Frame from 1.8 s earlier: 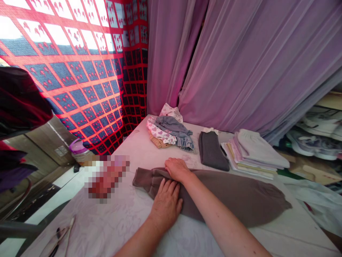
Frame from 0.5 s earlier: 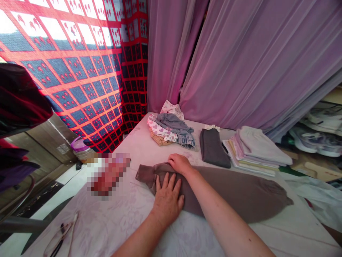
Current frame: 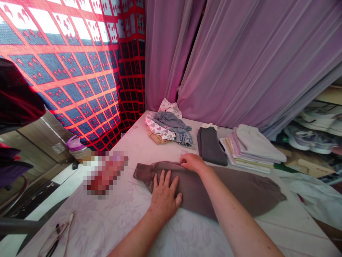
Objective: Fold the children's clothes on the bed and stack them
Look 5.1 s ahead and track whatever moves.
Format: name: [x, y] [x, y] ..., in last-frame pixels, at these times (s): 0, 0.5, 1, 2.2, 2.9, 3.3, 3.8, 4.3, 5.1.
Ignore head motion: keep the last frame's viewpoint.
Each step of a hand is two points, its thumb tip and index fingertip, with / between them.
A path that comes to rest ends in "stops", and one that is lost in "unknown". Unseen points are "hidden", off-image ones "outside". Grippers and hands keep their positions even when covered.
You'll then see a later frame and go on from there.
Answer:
brown children's sweatpants: [214, 188] [212, 189] [209, 191] [206, 188] [213, 193] [213, 193] [213, 193] [223, 198] [225, 199]
left hand: [180, 194]/[178, 177] [180, 193]/[178, 177] [179, 192]/[178, 177] [179, 191]/[178, 177] [178, 190]/[177, 176] [178, 191]/[177, 177] [157, 170]/[158, 163] [148, 164]/[147, 164] [148, 163]/[145, 163]
right hand: [182, 165]/[180, 165] [186, 158]/[184, 160] [209, 167]/[207, 165] [240, 170]/[239, 170] [224, 173]/[223, 166] [223, 180]/[223, 171] [196, 191]/[194, 178] [196, 191]/[195, 179] [199, 191]/[197, 181]

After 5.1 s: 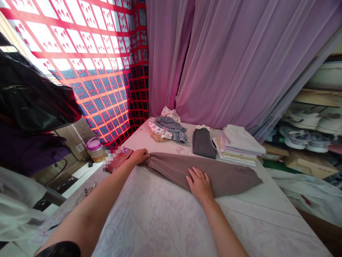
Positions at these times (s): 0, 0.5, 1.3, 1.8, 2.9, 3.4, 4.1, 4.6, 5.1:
left hand: [149, 155]/[147, 156] [166, 162]/[167, 157] unknown
right hand: [189, 176]/[189, 170] [189, 177]/[188, 170] [190, 178]/[189, 171] [190, 177]/[187, 172] [247, 177]/[265, 180] [247, 179]/[263, 181] [245, 178]/[260, 182] [248, 179]/[264, 182] [244, 179]/[269, 181]

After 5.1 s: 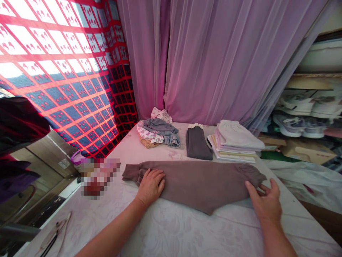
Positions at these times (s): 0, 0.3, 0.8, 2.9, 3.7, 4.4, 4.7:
brown children's sweatpants: [196, 185] [197, 184] [198, 184] [194, 199] [183, 192] stops
left hand: [164, 180]/[166, 176] [163, 179]/[166, 176] [163, 180]/[166, 176] [130, 171]/[127, 167] [128, 170]/[125, 165] stops
right hand: [246, 181]/[273, 180] [242, 181]/[271, 178] [245, 182]/[271, 179] [260, 202]/[285, 197] unknown

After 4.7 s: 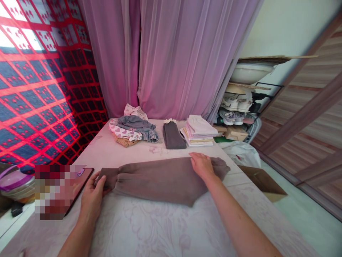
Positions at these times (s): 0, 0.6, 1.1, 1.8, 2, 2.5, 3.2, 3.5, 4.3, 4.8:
left hand: [105, 176]/[103, 170] [104, 180]/[101, 171] [105, 182]/[102, 171] [106, 177]/[101, 172] [106, 177]/[99, 171] [108, 177]/[107, 177] [116, 179]/[115, 177] [119, 181]/[114, 179] stops
right hand: [192, 159]/[189, 154] [204, 157]/[205, 158] [182, 165]/[178, 161] [157, 180]/[156, 170] [157, 180]/[157, 170] [158, 180]/[157, 171] [158, 180]/[158, 171] [158, 176]/[158, 167] [158, 182]/[158, 172] [159, 182]/[158, 174]

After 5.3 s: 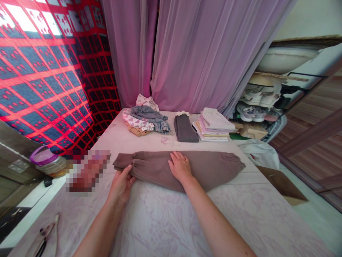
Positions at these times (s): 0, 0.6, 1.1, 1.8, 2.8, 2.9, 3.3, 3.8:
brown children's sweatpants: [182, 171] [182, 171] [183, 171] [184, 171] [206, 165] [207, 166] [213, 167] [212, 168]
left hand: [132, 166]/[130, 162] [130, 165]/[130, 161] [126, 163]/[130, 160] [124, 161]/[132, 160] [156, 176]/[155, 171] [159, 177]/[158, 171] [202, 173]/[197, 159] [197, 163]/[194, 157]
right hand: [170, 161]/[170, 154] [170, 170]/[170, 162] [147, 179]/[146, 164] [139, 168]/[141, 155] [228, 159]/[233, 156] [229, 159]/[235, 156] [231, 162]/[253, 157] [234, 164]/[251, 161]

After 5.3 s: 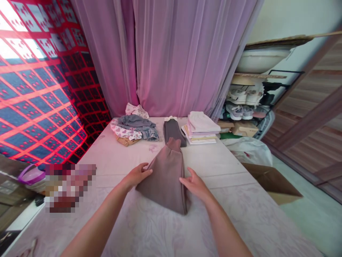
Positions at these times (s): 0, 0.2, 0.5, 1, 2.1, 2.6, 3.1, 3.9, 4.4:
brown children's sweatpants: [166, 178] [167, 177] [171, 179] [176, 125] [174, 130] [173, 131] [170, 133] stops
left hand: [153, 169]/[150, 164] [154, 169]/[150, 160] [156, 170]/[153, 159] [163, 118]/[163, 113] [170, 137]/[166, 132] [170, 137]/[168, 138] unknown

